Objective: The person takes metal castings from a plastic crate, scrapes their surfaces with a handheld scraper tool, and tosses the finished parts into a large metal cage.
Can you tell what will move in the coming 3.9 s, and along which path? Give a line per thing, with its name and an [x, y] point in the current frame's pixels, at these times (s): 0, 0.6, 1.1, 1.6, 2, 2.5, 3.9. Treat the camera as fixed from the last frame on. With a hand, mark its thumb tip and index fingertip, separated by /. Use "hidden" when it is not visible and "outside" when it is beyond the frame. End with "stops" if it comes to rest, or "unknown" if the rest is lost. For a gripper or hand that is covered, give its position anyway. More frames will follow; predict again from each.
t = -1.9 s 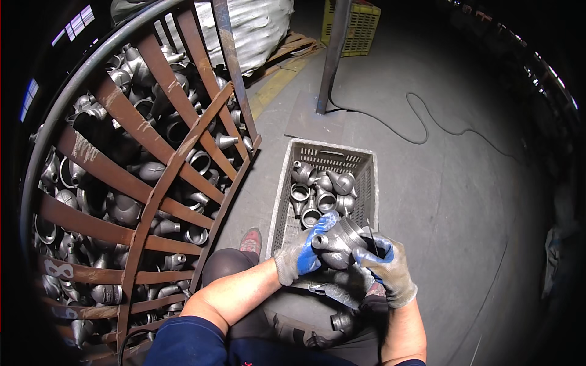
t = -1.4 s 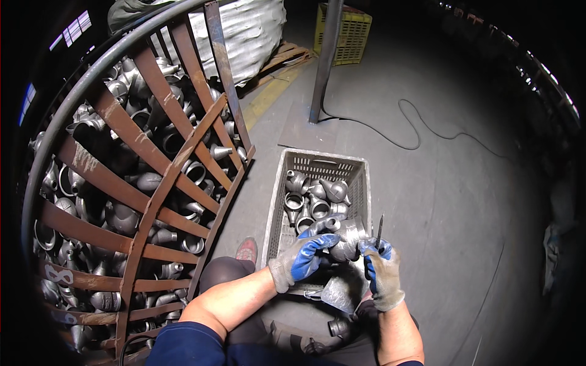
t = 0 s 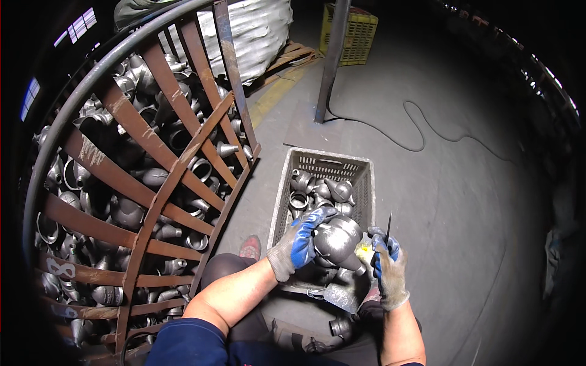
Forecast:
silver metal casting with spouts: [338, 241] [339, 228] [336, 261] [335, 248] [328, 234] [330, 239] [333, 246]
flat pointed metal scraper: [387, 231] [387, 236] [383, 249] [381, 239] [356, 253] [357, 243] [359, 244]
left hand: [333, 229]/[338, 212] [325, 223]/[331, 204] [339, 233]/[346, 236] [330, 260]/[338, 234] [327, 254]/[323, 215] [324, 235]/[334, 231] [326, 246]/[335, 242]
right hand: [374, 240]/[370, 232] [362, 253]/[365, 238] [366, 268]/[363, 253] [373, 255]/[381, 227] [358, 266]/[357, 251] [363, 263]/[364, 247] [368, 264]/[368, 247]

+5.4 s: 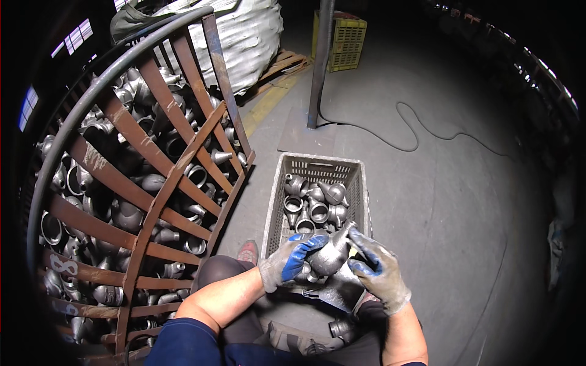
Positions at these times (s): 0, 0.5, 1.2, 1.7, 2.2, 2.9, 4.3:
silver metal casting with spouts: [330, 255] [323, 268] hidden hidden hidden hidden hidden
flat pointed metal scraper: [355, 245] [344, 258] [354, 284] [358, 295] [355, 293] [351, 294] [385, 260]
left hand: [326, 260]/[333, 243] [316, 246]/[332, 251] [41, 141]/[44, 133] [66, 152]/[66, 134] [287, 272]/[292, 265] [288, 267]/[293, 260] [330, 228]/[327, 230]
right hand: [355, 263]/[356, 238] [354, 275]/[350, 259] [369, 270]/[367, 250] [365, 302]/[362, 291] [359, 302]/[357, 293] [359, 302]/[356, 290] [387, 277]/[382, 264]

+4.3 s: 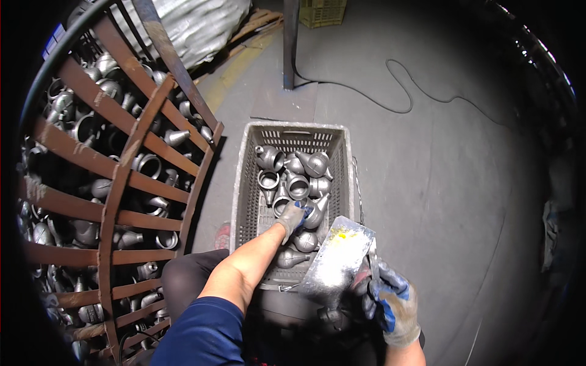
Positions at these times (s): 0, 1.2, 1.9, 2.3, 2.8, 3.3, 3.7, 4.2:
silver metal casting with spouts: [310, 214] [320, 219] [312, 228] [313, 223] [305, 226] [296, 235] [296, 225] [284, 244]
flat pointed metal scraper: [374, 262] [399, 200] [392, 210] [393, 207] [373, 222] [316, 250] [347, 217] [309, 254]
left hand: [311, 206]/[309, 208] [274, 206]/[294, 203] [274, 208]/[290, 194] [269, 204]/[298, 201] [280, 213]/[297, 200] [296, 248]/[309, 229] [278, 238]/[287, 225] [271, 255]/[284, 242]
right hand: [375, 286]/[370, 265] [359, 213]/[362, 195] [343, 229]/[350, 202] [350, 228]/[353, 205] [328, 242]/[335, 218] [310, 255]/[310, 235] [339, 248]/[340, 213] [332, 273]/[323, 256]

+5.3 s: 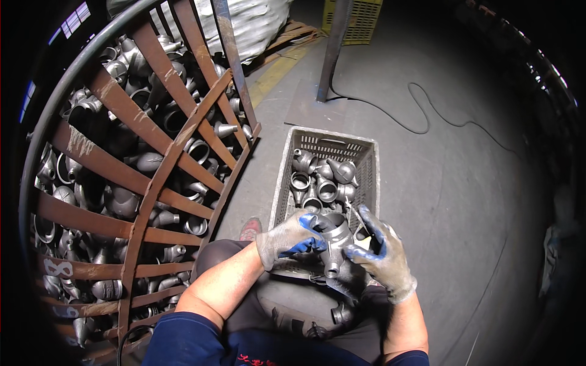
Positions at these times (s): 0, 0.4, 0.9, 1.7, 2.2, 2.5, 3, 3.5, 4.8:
silver metal casting with spouts: [334, 239] [336, 242] [339, 241] [347, 238] [346, 234] [343, 230] [340, 223] [332, 215] [342, 229]
flat pointed metal scraper: [359, 218] [358, 217] [380, 213] [383, 214] [385, 214] [380, 225] [399, 213] [382, 214] [390, 221]
left hand: [328, 242]/[337, 231] [333, 245]/[340, 239] [329, 248]/[335, 238] [337, 239]/[337, 232] [340, 240]/[347, 227] [338, 245]/[349, 231] [330, 239]/[343, 222] [312, 201]/[330, 194] [331, 241]/[338, 231]
right hand: [349, 252]/[361, 216] [339, 250]/[352, 210] [356, 236]/[365, 206] [369, 222]/[363, 212] [366, 227]/[367, 210] [358, 235]/[364, 211] [378, 223]/[380, 207] [370, 224]/[363, 215] [362, 237]/[368, 209]

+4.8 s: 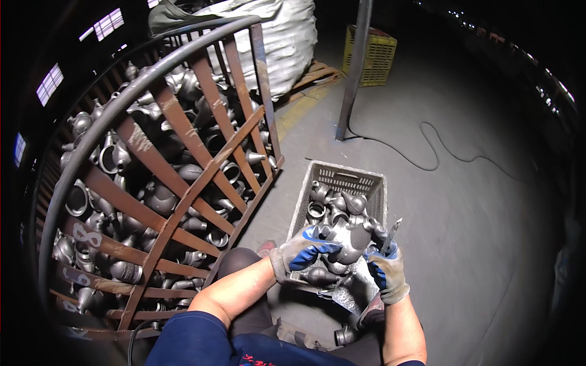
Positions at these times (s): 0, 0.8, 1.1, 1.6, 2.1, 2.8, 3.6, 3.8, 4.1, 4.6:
silver metal casting with spouts: [348, 242] [48, 103] hidden hidden hidden hidden hidden hidden hidden hidden
silver metal casting with spouts: [337, 264] [337, 264] [337, 264] [337, 264] [336, 268] [332, 217] [345, 219] [347, 222] [352, 226] [341, 249]
flat pointed metal scraper: [390, 238] [372, 239] [390, 228] [406, 231] [409, 244] [389, 229] [379, 225] [385, 224] [394, 222] [391, 217]
left hand: [338, 250]/[344, 244] [36, 118]/[37, 110] unknown
right hand: [366, 251]/[372, 228] [374, 240]/[370, 224] [382, 243]/[377, 229] [396, 244]/[388, 235] [395, 255]/[388, 250] [375, 245]/[375, 233] [367, 245]/[364, 234] [372, 243]/[369, 231] [382, 232]/[378, 228] [372, 236]/[366, 236]

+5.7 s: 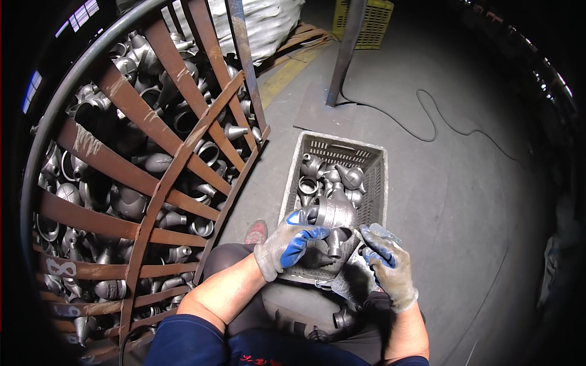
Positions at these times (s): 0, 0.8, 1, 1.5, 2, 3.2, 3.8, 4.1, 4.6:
left hand: [328, 231]/[338, 220] [329, 235]/[332, 221] [327, 236]/[334, 220] [330, 236]/[335, 218] [331, 233]/[334, 217] [331, 230]/[335, 218] [338, 230]/[338, 214] [339, 235]/[339, 219] [335, 227]/[336, 218]

